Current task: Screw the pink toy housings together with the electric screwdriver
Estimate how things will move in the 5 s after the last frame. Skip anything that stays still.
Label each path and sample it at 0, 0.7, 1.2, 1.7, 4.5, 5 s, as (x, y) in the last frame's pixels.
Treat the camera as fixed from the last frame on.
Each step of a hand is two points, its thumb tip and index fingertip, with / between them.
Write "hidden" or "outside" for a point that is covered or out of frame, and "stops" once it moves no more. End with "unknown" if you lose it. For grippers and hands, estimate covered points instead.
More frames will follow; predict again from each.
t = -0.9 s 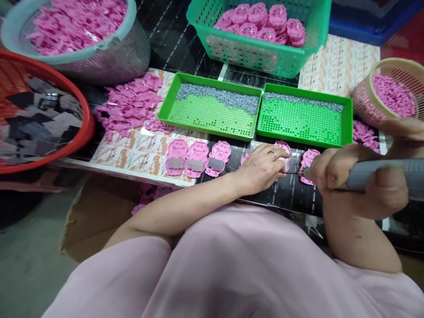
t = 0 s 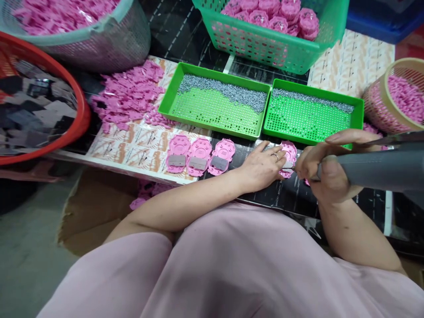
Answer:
grey electric screwdriver: (371, 170) (368, 53) (369, 92) (380, 145) hidden hidden
pink toy housing with light grey plate: (287, 160) (287, 161) (302, 168) stops
pink toy housing with black plate: (250, 162) (250, 162) (250, 162) hidden (255, 174) (272, 155)
left hand: (284, 174)/(286, 160) (286, 178)/(289, 159) (274, 150)/(274, 144) (282, 163)/(272, 162) (253, 183)/(252, 173) (270, 165)/(268, 159)
right hand: (321, 166)/(328, 143) (297, 66)/(313, 42) unknown

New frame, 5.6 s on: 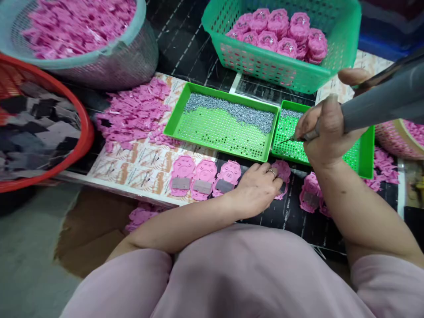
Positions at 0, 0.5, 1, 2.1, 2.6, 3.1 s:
grey electric screwdriver: (371, 108) (356, 114) (374, 198) (357, 207) (368, 194) (388, 206)
right hand: (330, 97)/(346, 79) (308, 104)/(330, 83) (404, 202)/(358, 211) (357, 202)/(357, 189) (334, 188)/(352, 150) (363, 193)/(338, 206)

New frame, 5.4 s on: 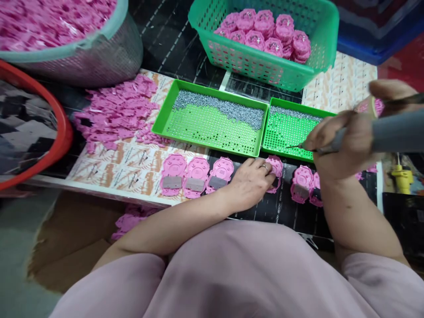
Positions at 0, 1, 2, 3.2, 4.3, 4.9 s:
grey electric screwdriver: (378, 135) (354, 190) (368, 140) (340, 193) (360, 112) (339, 117)
left hand: (270, 183)/(271, 178) (272, 191)/(272, 176) (273, 192)/(272, 175) (273, 193)/(274, 167) (275, 196)/(274, 171) (274, 196)/(280, 177)
right hand: (358, 117)/(357, 102) (347, 186)/(324, 201) (378, 127)/(359, 138) (331, 191)/(315, 192) (343, 108)/(361, 77) (299, 123)/(300, 96)

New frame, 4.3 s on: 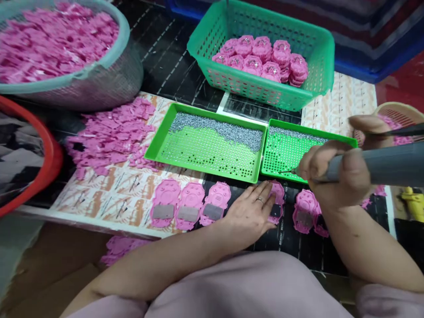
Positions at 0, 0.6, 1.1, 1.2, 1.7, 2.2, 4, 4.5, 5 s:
grey electric screwdriver: (374, 166) (348, 163) (343, 231) (342, 258) (333, 246) (372, 170) hidden (351, 273) (355, 254)
pink toy housing with black plate: (275, 203) (276, 201) (277, 201) (276, 200) (276, 201) (286, 205) (283, 214) stops
pink toy housing with dark grey plate: (215, 205) (215, 205) (215, 205) (215, 205) (215, 205) (215, 205) (215, 205) (215, 211) (237, 209)
left hand: (277, 224)/(275, 195) (276, 224)/(282, 202) (269, 217)/(280, 205) (270, 216)/(278, 205) (271, 215)/(279, 204) (283, 229)/(292, 210) (258, 207)/(254, 202) (221, 210)/(226, 196) (230, 221)/(240, 211)
right hand: (353, 157)/(373, 128) (302, 162)/(302, 133) unknown

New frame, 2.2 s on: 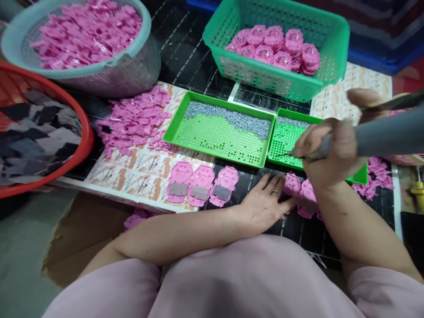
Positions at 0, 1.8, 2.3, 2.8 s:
grey electric screwdriver: (371, 139) (333, 229) (344, 221) (351, 216)
pink toy housing with dark grey plate: (224, 186) (224, 186) (224, 191) (243, 191)
left hand: (286, 213)/(295, 196) (263, 188)/(260, 185) (229, 190)/(234, 178) (236, 202)/(246, 194)

